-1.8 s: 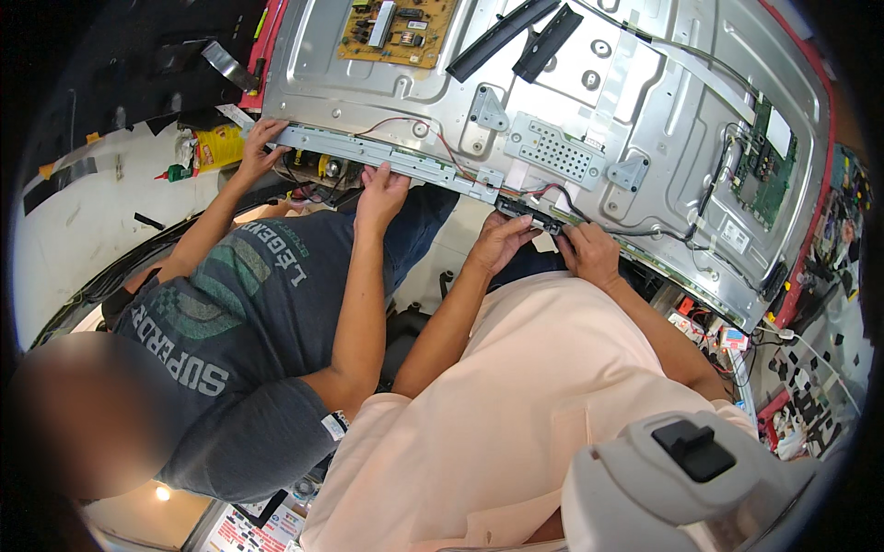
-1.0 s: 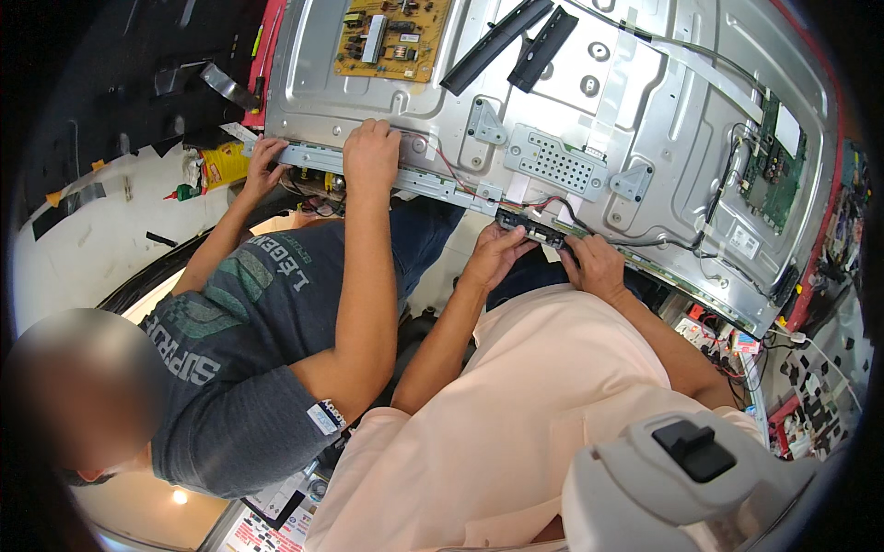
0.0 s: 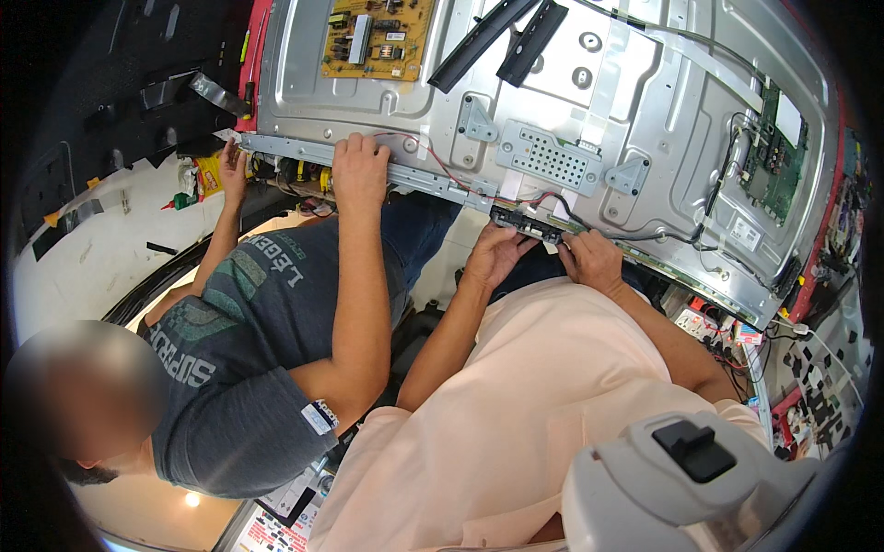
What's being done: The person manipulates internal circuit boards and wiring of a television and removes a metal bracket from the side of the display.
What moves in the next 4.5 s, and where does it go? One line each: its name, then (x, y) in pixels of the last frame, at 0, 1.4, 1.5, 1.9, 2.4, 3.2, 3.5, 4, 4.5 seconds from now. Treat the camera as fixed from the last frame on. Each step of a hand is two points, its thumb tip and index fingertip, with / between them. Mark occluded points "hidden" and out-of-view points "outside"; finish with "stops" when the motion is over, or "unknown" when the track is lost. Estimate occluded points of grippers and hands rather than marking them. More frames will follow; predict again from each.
small black wired circuit board module: (526, 225) (545, 228) (547, 220) (518, 197) (503, 208) (527, 214) (531, 216) (533, 221) (527, 223)
black plastic housing piece: hidden hidden hidden hidden hidden (831, 261) (730, 197) (615, 102) (617, 114)
left hand: (510, 229)/(519, 209) (517, 212)/(530, 204) (514, 207)/(528, 199) (498, 186)/(509, 185) (488, 199)/(504, 191) (509, 204)/(516, 194) (514, 206)/(525, 202) (522, 212)/(533, 212) (521, 221)/(531, 215)
right hand: (563, 249)/(567, 239) (572, 255)/(581, 247) (593, 255)/(602, 248) (736, 290)/(745, 288) (808, 240)/(807, 245) (817, 256)/(819, 255) (735, 220)/(739, 208) (622, 159)/(622, 146) (546, 211)/(544, 206)

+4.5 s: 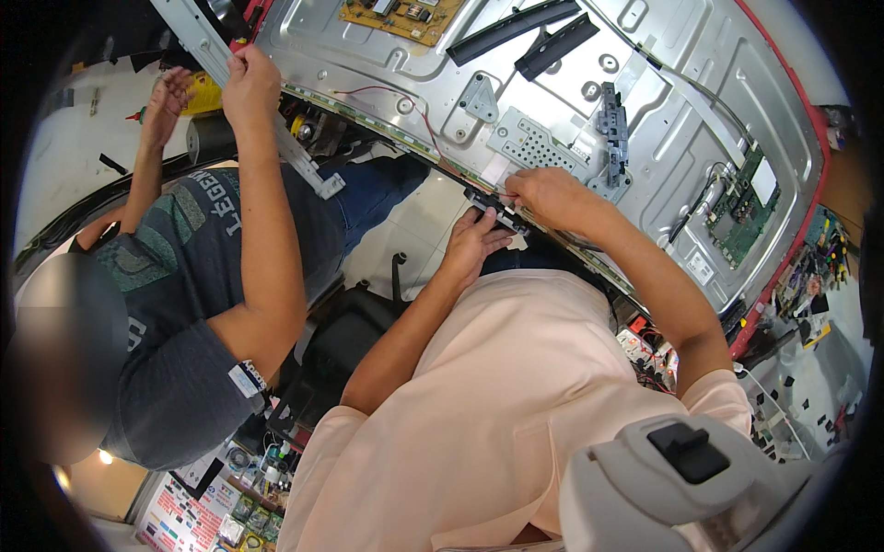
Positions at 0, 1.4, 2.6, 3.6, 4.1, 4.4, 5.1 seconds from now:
left hand: (491, 208)/(501, 206) (497, 220)/(500, 208) (481, 204)/(494, 203) (477, 216)/(487, 206) (474, 216)/(482, 206) stops

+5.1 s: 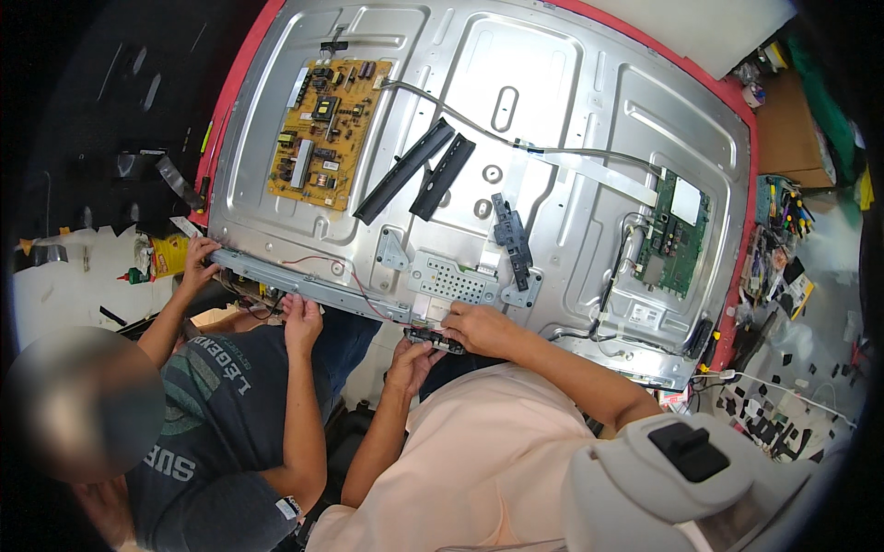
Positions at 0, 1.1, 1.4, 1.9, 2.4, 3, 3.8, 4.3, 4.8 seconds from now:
small black wired circuit board module: (435, 339) (437, 340) (441, 338) (441, 333) (439, 333) (436, 338) (446, 290) (448, 280) (444, 293)
left hand: (427, 344)/(425, 327) (426, 340)/(423, 324) (421, 336)/(419, 320) (423, 333)/(421, 317) (429, 331)/(427, 311) (429, 339)/(426, 321) (412, 313)/(419, 308) (398, 312)/(404, 316) (384, 325)/(406, 320)
right hand: (448, 334)/(449, 329) (455, 323)/(455, 320) (499, 262)/(510, 236) (509, 257)/(517, 224) (463, 328)/(456, 318) (456, 336)/(454, 331) (468, 312)/(459, 278) (477, 299)/(473, 266) (490, 314)/(497, 282)

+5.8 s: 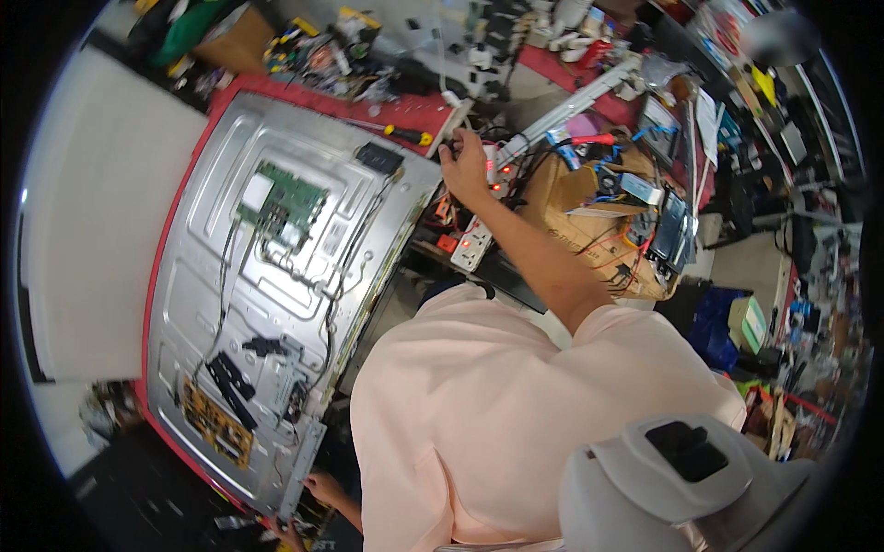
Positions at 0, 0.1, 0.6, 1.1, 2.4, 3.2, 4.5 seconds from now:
long silver metal bracket: (566, 112) (566, 112) (597, 89) (572, 97) (610, 44) (348, 253) (353, 244)
left hand: (311, 474)/(316, 470) (308, 472)/(313, 469) (309, 445)/(306, 448) (315, 459)/(309, 459) (330, 423)/(321, 415) (353, 360)/(365, 346) (343, 380)/(345, 376)
right hand: (445, 149)/(457, 133) (476, 142)/(493, 131) (558, 93)/(589, 108) (568, 100)/(574, 109) (631, 39)/(632, 46) (430, 117)/(430, 119) (401, 174)/(397, 180)

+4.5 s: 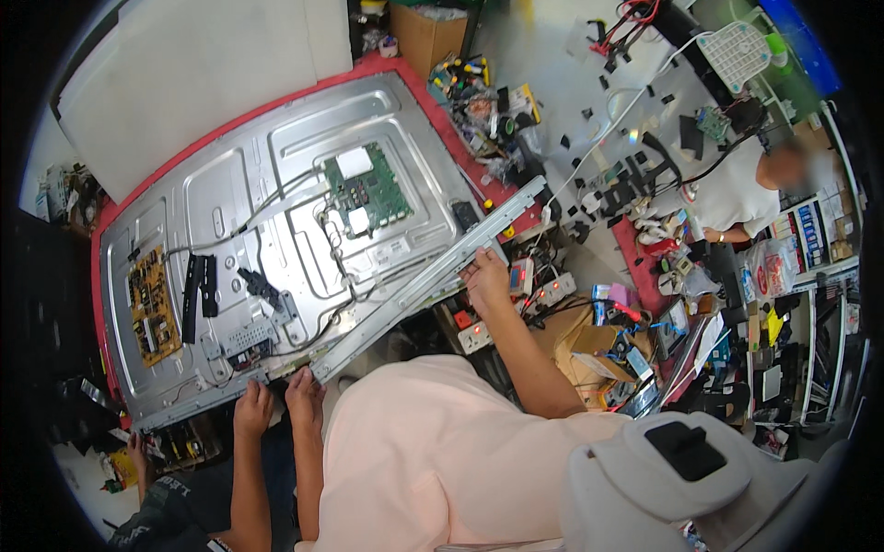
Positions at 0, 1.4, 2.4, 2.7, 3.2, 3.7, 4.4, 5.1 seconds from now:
long silver metal bracket: (435, 273) (453, 289) (355, 312) (362, 313) (366, 313) (367, 314) (397, 322) (396, 325)
left hand: (305, 369)/(308, 367) (329, 379)/(335, 378) (285, 376)/(254, 375) (286, 379)/(254, 381) (292, 380)/(258, 385) (302, 394)/(269, 395) (304, 371)/(319, 360) (306, 370)/(313, 361)
right hand: (479, 246)/(474, 248) (499, 260)/(490, 260) (348, 305)/(349, 301) (362, 304)/(363, 299) (363, 304)/(365, 300) (365, 304)/(366, 299) (358, 328)/(358, 323) (367, 330)/(367, 319)

